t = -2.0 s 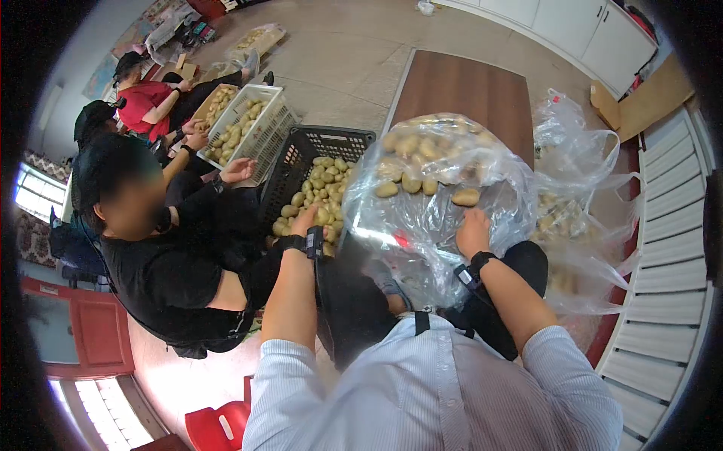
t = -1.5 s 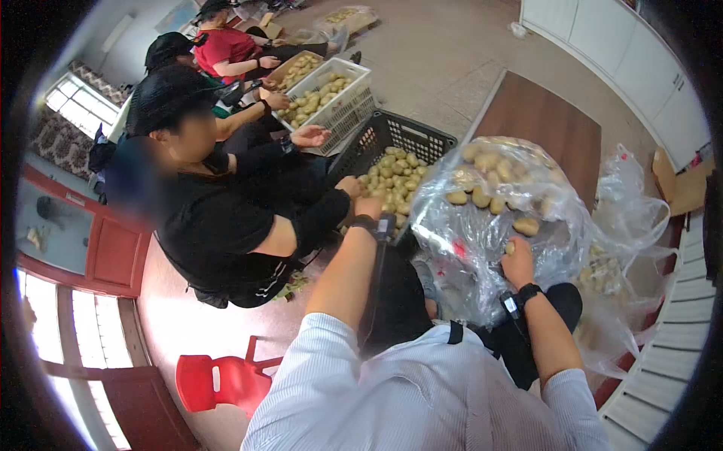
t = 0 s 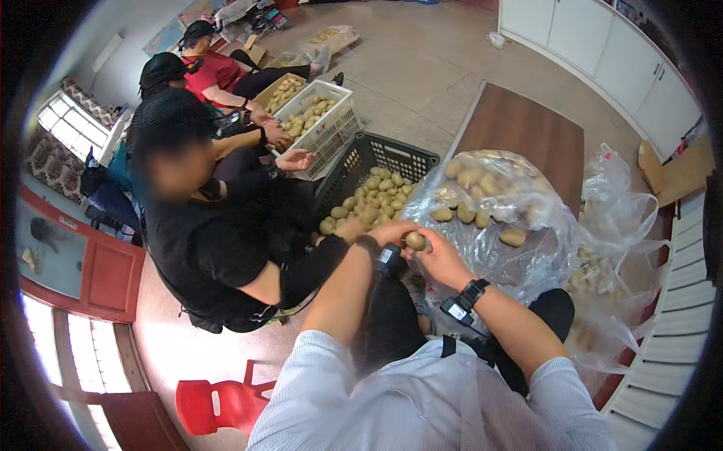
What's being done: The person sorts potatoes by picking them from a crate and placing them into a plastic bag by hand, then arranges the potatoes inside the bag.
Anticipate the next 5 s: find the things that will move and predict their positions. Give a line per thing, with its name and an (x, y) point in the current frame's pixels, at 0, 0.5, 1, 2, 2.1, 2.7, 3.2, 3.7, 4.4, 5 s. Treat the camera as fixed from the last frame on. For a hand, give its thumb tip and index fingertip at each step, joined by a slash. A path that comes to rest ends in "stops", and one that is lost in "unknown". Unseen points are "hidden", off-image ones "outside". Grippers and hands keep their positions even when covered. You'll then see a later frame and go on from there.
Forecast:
clear plastic bag of potatoes: (493, 225) (493, 225) (493, 225) (493, 225) (493, 225) (492, 232) (485, 231) (485, 238) (486, 239) (487, 227)
oblong yellow potato: (513, 237) (513, 237) (513, 240) (408, 235) (398, 230) hidden hidden hidden hidden hidden
left hand: (416, 245)/(420, 236) (379, 210)/(381, 213) (369, 240)/(357, 237) (410, 219)/(414, 224) (401, 218)/(405, 221) (363, 225)/(356, 223) (389, 216)/(390, 219) (396, 216)/(395, 223) (436, 225)/(435, 226) (422, 198)/(422, 193)
right hand: (420, 252)/(419, 232) (484, 247)/(487, 231) (507, 252)/(507, 242) (429, 248)/(433, 233) (436, 256)/(446, 241) (480, 275)/(483, 271) (475, 243)/(474, 233) (458, 279)/(459, 275) (484, 237)/(487, 223) (528, 186)/(538, 178)

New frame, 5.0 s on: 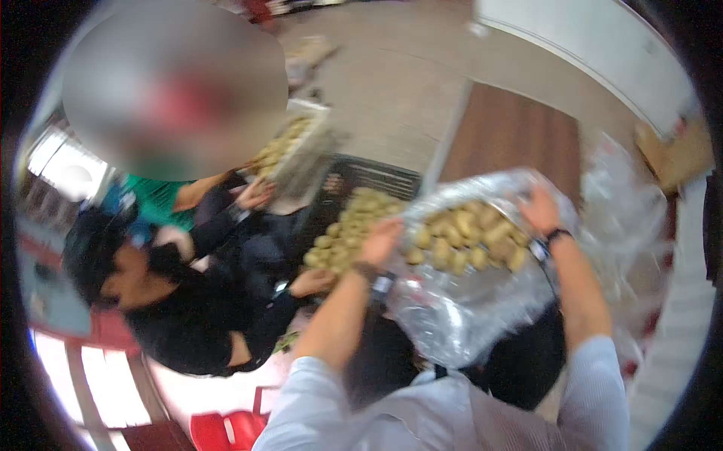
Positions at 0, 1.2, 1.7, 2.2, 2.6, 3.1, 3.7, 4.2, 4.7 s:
brownish oval potato: hidden (496, 263) (417, 274) (414, 275) (384, 246) hidden hidden hidden hidden
pale oval potato: hidden hidden hidden hidden (471, 262) (474, 261) (473, 268) (472, 274) (410, 274)
left hand: (400, 230)/(401, 223) (382, 245)/(387, 249) (404, 256)/(411, 264) (415, 267)/(416, 273) (379, 239)/(390, 248) (338, 240)/(350, 245) (353, 264)/(344, 263) (357, 243)/(363, 244) (398, 253)/(405, 260)
right hand: (519, 202)/(530, 190) (498, 274)/(499, 262) (415, 279)/(420, 267) (424, 269)/(422, 272) (466, 275)/(473, 255) (473, 279)/(474, 255) (475, 291)/(470, 275) (464, 282)/(467, 269) (408, 283)/(411, 275)

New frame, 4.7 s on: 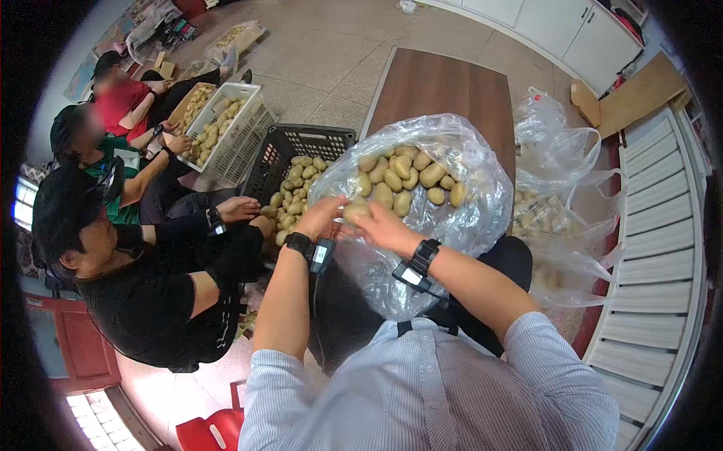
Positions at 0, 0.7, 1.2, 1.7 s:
left hand: (342, 194)/(349, 204) (289, 198)/(298, 203) (288, 216)/(286, 222) (289, 217)/(288, 215)
right hand: (356, 219)/(357, 215) (429, 209)/(432, 196) (454, 183)/(461, 169) (464, 171)/(472, 166)

